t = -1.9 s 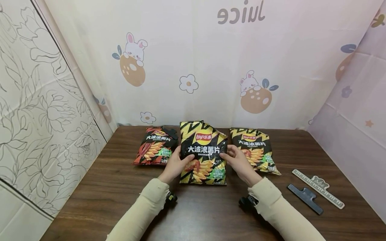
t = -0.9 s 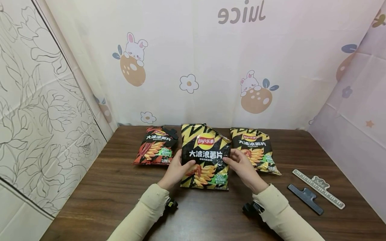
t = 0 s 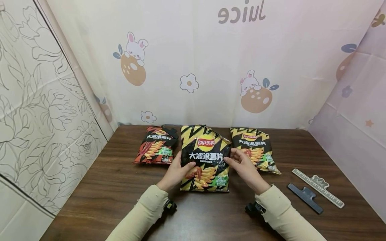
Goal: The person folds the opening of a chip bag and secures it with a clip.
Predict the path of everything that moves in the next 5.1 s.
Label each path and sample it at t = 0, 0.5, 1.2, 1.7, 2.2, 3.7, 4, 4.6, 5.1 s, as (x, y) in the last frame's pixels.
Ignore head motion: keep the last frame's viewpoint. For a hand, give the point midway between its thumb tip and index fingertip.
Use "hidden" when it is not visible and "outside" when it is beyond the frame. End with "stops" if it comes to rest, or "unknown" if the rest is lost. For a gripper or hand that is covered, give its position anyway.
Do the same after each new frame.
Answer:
left hand: (198, 155) (198, 155) (198, 155) (198, 157) (190, 145) (209, 128) (213, 129) stops
right hand: (233, 154) (235, 145) stops

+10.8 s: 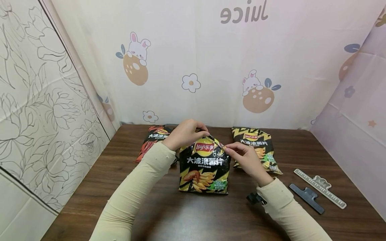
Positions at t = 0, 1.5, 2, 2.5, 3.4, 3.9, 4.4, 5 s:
right hand: (231, 149) (232, 152) (236, 151) (251, 152) (294, 160) (312, 168) (313, 174) (309, 182)

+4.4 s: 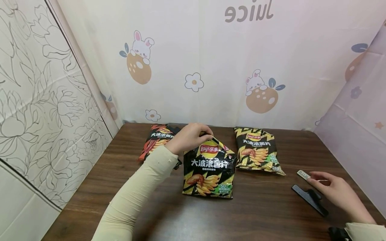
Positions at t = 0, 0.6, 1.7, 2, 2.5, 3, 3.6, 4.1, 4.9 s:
dark gray bag clip: (311, 199) (311, 199) (310, 199) (310, 199) (309, 199) (308, 198) (301, 189) (289, 175) (266, 154)
right hand: (317, 176) (312, 184) (313, 194) (313, 195) (314, 193) (316, 190) (311, 181) (301, 169) (278, 150)

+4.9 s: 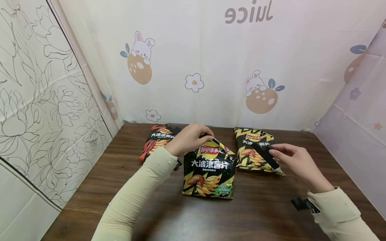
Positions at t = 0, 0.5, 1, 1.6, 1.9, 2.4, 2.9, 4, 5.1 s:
dark gray bag clip: (266, 154) (253, 148) (243, 142) (231, 142) (230, 142) (231, 144) (230, 145) (227, 145) (224, 147)
right hand: (278, 150) (265, 144) (253, 137) (242, 137) (241, 139) (242, 142) (241, 144) (237, 143) (234, 142)

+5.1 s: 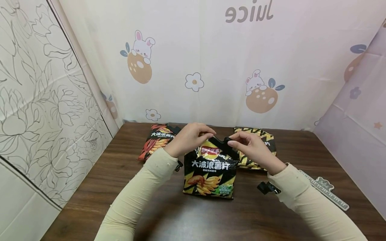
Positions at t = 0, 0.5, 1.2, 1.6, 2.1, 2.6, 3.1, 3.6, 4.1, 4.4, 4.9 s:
left hand: (221, 136) (219, 135) (206, 126) (198, 127) (198, 137) (200, 151) (200, 159) (202, 159) stops
right hand: (234, 142) (234, 142) (236, 140) (235, 140) (236, 140) (236, 139) (237, 137) (238, 137) (240, 139) (241, 148) (234, 162)

